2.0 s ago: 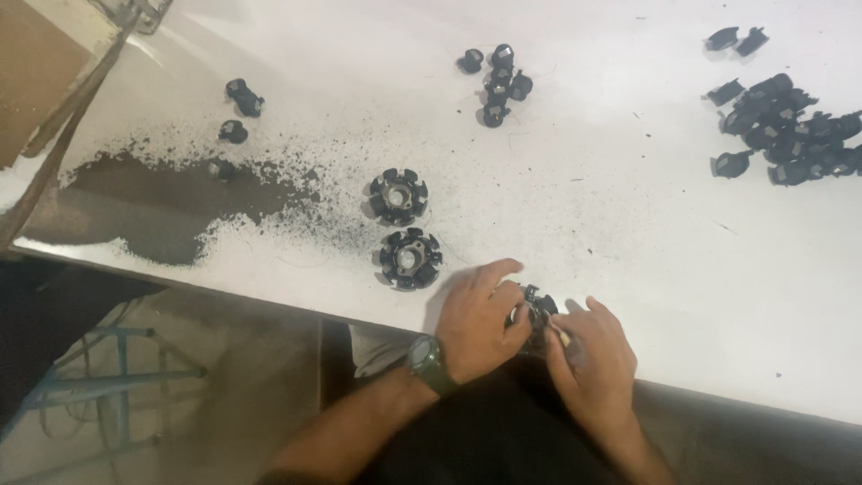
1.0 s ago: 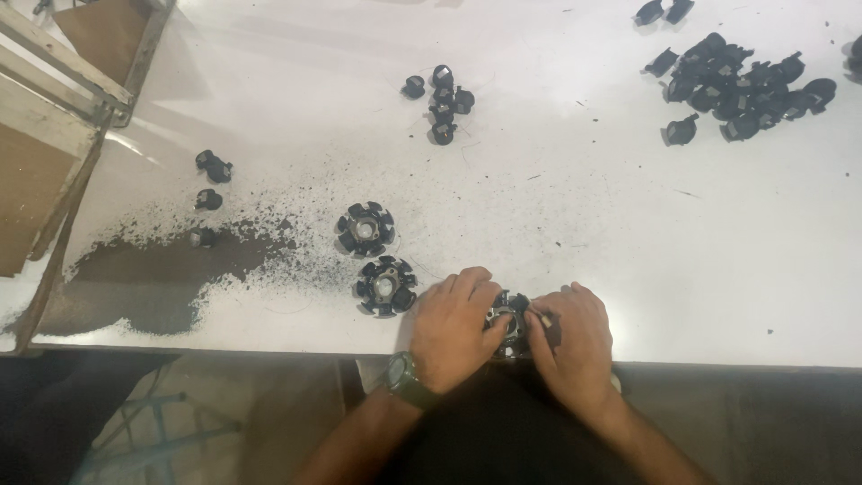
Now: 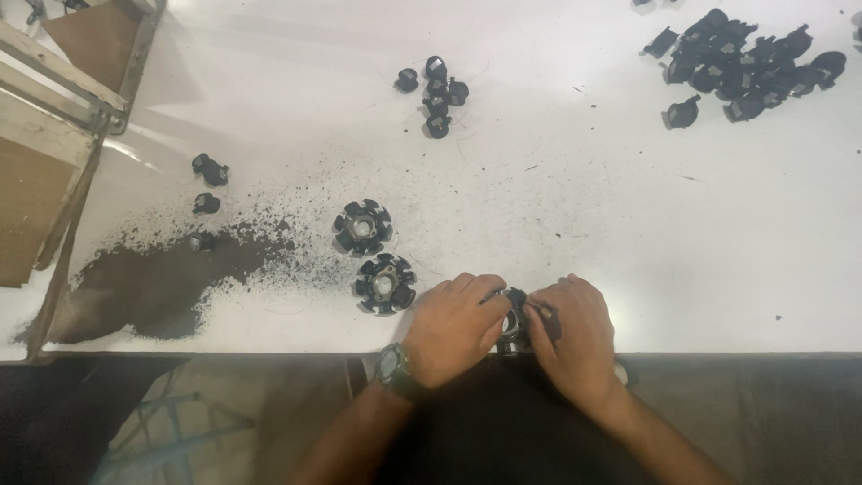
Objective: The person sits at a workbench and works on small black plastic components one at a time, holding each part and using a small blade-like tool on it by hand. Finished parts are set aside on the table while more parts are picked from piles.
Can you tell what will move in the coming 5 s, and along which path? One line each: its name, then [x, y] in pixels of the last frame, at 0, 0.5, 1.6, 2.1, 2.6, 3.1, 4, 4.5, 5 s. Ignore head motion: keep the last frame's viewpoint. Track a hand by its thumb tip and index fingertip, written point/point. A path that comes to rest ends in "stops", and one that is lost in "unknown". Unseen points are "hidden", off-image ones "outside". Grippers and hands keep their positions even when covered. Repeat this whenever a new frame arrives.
black stator ring with metal hub: [504, 321] [516, 315] [520, 316] [519, 316] [533, 305] [605, 251] stops
black stator ring with metal hub: [384, 283] [384, 283] [384, 283] [384, 283] [384, 283] [404, 297] [500, 329] stops
small blade with yellowish taped handle: [540, 309] [539, 320] [533, 322] [531, 321] [559, 307] [593, 282] [531, 284] [546, 311] [549, 297]
left hand: [499, 321]/[505, 305] [500, 306]/[497, 301] [498, 318]/[496, 307] [497, 318]/[497, 307] [478, 310]/[477, 305] [432, 332]/[368, 258] [517, 372]/[500, 323] [515, 331]/[504, 327] [501, 342]/[493, 320]
right hand: [531, 309]/[539, 296] [532, 322]/[537, 311] [525, 322]/[529, 311] [526, 321]/[528, 309] [548, 303]/[552, 292] [594, 292]/[606, 280] [537, 304]/[539, 294] [531, 306]/[539, 298] [542, 306]/[547, 295]

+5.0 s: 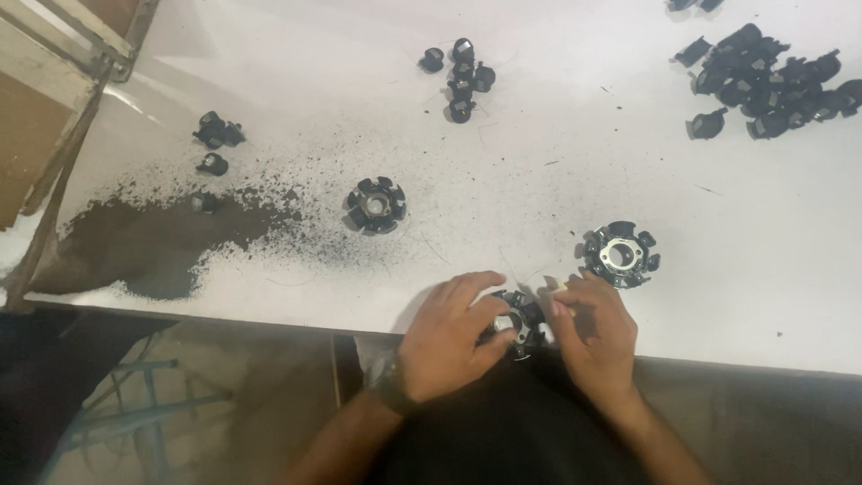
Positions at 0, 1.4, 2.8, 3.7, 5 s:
black stator ring with metal hub: [512, 326] [509, 308] stops
small blade with yellowish taped handle: [559, 294] [544, 320] [542, 320] [544, 321] [567, 294]
left hand: [506, 334]/[501, 311] [509, 304]/[505, 293] [505, 306]/[505, 298] [505, 302]/[505, 292] [504, 283]/[504, 278]
right hand: [550, 302]/[557, 292] [534, 319]/[535, 301] [533, 320]/[535, 303] [535, 321]/[537, 306] [564, 300]/[574, 290]

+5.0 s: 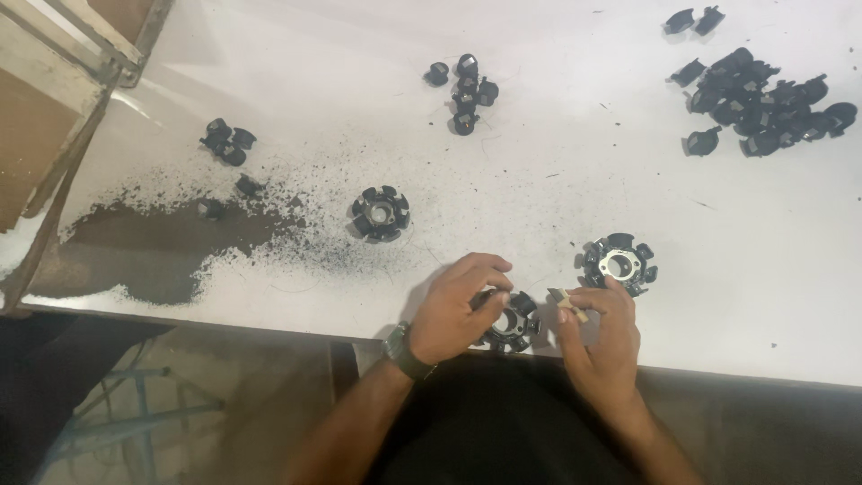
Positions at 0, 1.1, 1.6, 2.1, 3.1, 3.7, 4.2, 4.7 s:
black stator ring with metal hub: [506, 321] [511, 327] [513, 326] [511, 323] [582, 289] [598, 282] stops
black stator ring with metal hub: [380, 214] [380, 214] [380, 214] [380, 214] [379, 213] [472, 289] [491, 313] [491, 314]
small blade with yellowish taped handle: [567, 304] [543, 322] [531, 320] [528, 324] [612, 293] [629, 283] [549, 307] [529, 306]
left hand: [505, 293]/[506, 288] [506, 304]/[508, 298] [500, 308]/[498, 301] [496, 314]/[492, 309] [399, 225]/[341, 174] [490, 328]/[476, 241] [508, 348]/[481, 312] [501, 322]/[486, 313]
right hand: [564, 310]/[575, 301] [539, 325]/[545, 318] [529, 326]/[535, 317] [523, 326]/[528, 316] [602, 290]/[615, 285] [620, 283]/[634, 277] [549, 315]/[558, 301] [521, 309]/[529, 295]

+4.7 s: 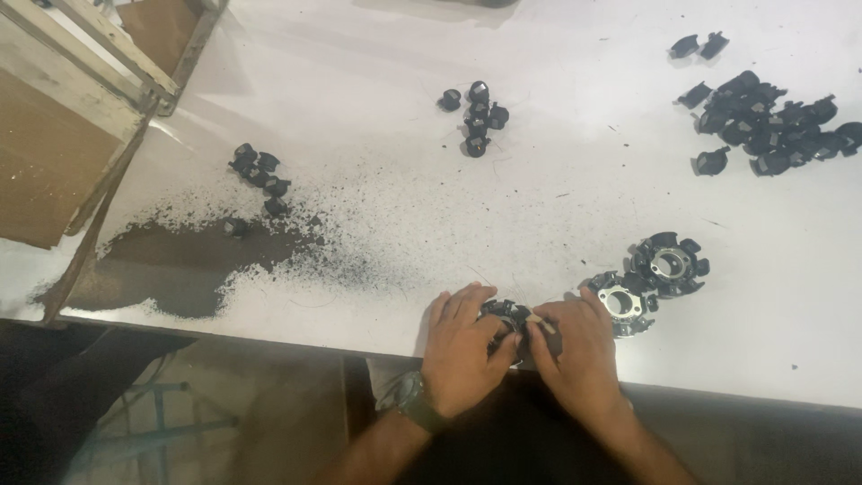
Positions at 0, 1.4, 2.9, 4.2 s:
small blade with yellowish taped handle: [541, 323] [537, 347] [524, 340] [535, 332]
left hand: [514, 339]/[500, 330] [504, 336]/[498, 327] [500, 330]/[497, 328] [493, 319]/[495, 310]
right hand: [533, 326]/[542, 313] [528, 351]/[532, 332] [525, 348]/[522, 331] [525, 334]/[531, 319]

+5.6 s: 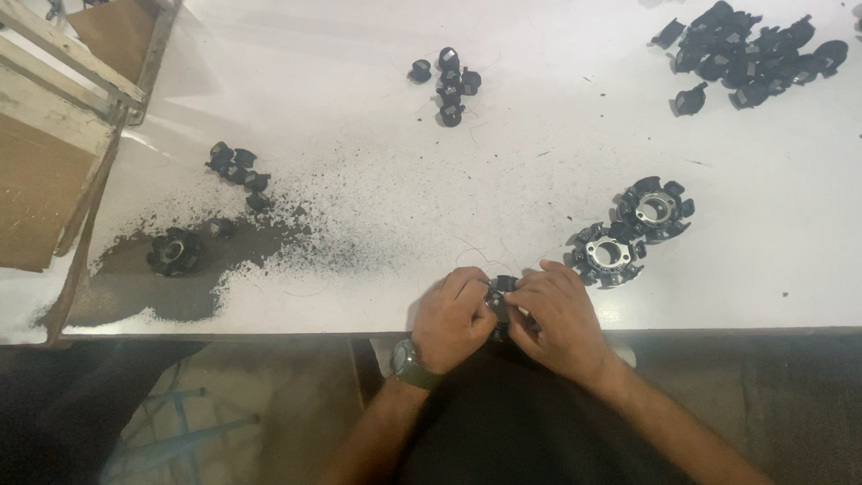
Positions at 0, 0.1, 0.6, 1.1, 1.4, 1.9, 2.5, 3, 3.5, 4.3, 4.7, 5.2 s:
black stator ring with metal hub: [655, 209] [655, 209] [655, 209] [655, 209] [655, 209] [655, 209] [693, 189] hidden hidden hidden hidden hidden
black stator ring with metal hub: [606, 253] [606, 253] [606, 253] [606, 253] [606, 253] [599, 277] [694, 184] hidden hidden hidden hidden hidden
black stator ring with metal hub: [497, 307] [497, 307] [504, 300] [501, 300] [604, 247] [602, 271] [698, 179] hidden hidden hidden hidden hidden
small blade with yellowish taped handle: [519, 309] [518, 308] [531, 283] [535, 253] [535, 253] [535, 253] [535, 253] [535, 253] [557, 253] [497, 314] [491, 312] [500, 311]
bunch of small black plastic bobbins: [238, 175] [238, 175] [238, 175] [238, 175] [238, 175] [238, 175] [238, 175] [238, 175] [238, 175] [227, 158] [340, 129] [412, 95]
left hand: [481, 299]/[482, 293] [481, 299]/[483, 295] [468, 279]/[465, 271] [463, 279]/[446, 247] [465, 282]/[451, 253] [470, 284]/[460, 261] [477, 287]/[468, 269] [464, 270]/[463, 256] [534, 327]/[530, 273] [270, 129]/[191, 101] [369, 111]/[341, 86] [332, 128]/[284, 84]
right hand: [512, 311]/[511, 296] [512, 309]/[511, 294] [520, 291]/[523, 276] [497, 343]/[509, 313] [570, 291]/[599, 266] [589, 307]/[610, 278] [663, 211]/[697, 179] [692, 206]/[708, 193] [572, 258]/[580, 245] [510, 320]/[514, 314] [512, 318]/[516, 314] [518, 315]/[521, 310]

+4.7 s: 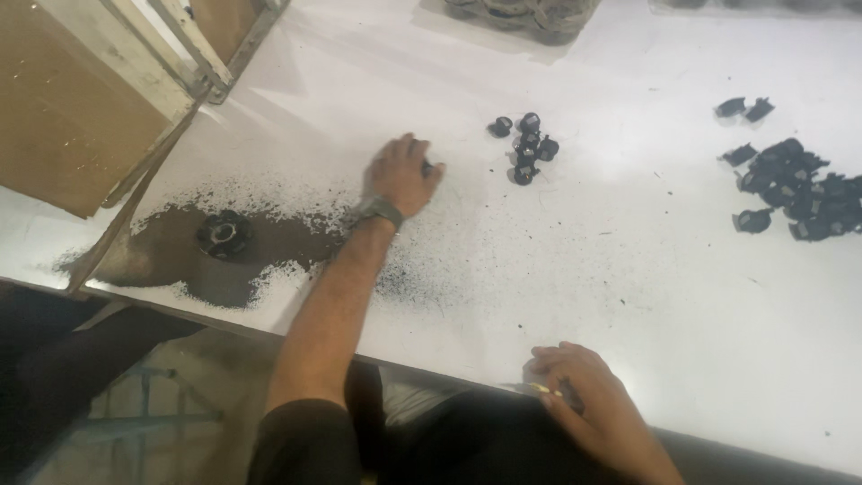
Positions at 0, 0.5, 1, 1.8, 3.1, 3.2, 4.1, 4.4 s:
black stator ring with metal hub: [224, 234] [224, 234] [303, 253] [555, 359] [560, 369] stops
small blade with yellowish taped handle: [539, 388] [543, 387] [543, 386] [616, 361] [606, 367] [606, 374] [605, 383] [606, 382]
bunch of small black plastic bobbins: [418, 168] [497, 157] stops
left hand: [454, 161]/[431, 132] [414, 167]/[382, 117] [315, 275]/[241, 212] [547, 392]/[560, 325] [562, 375]/[559, 353] [564, 375]/[561, 356] [563, 379]/[564, 366] [563, 365]/[559, 360]
right hand: [547, 395]/[552, 392] [549, 392]/[555, 389] [547, 398]/[557, 389] [608, 377]/[624, 363] [594, 379]/[607, 367] [588, 382]/[600, 368] [580, 386]/[589, 371] [582, 384]/[591, 371]

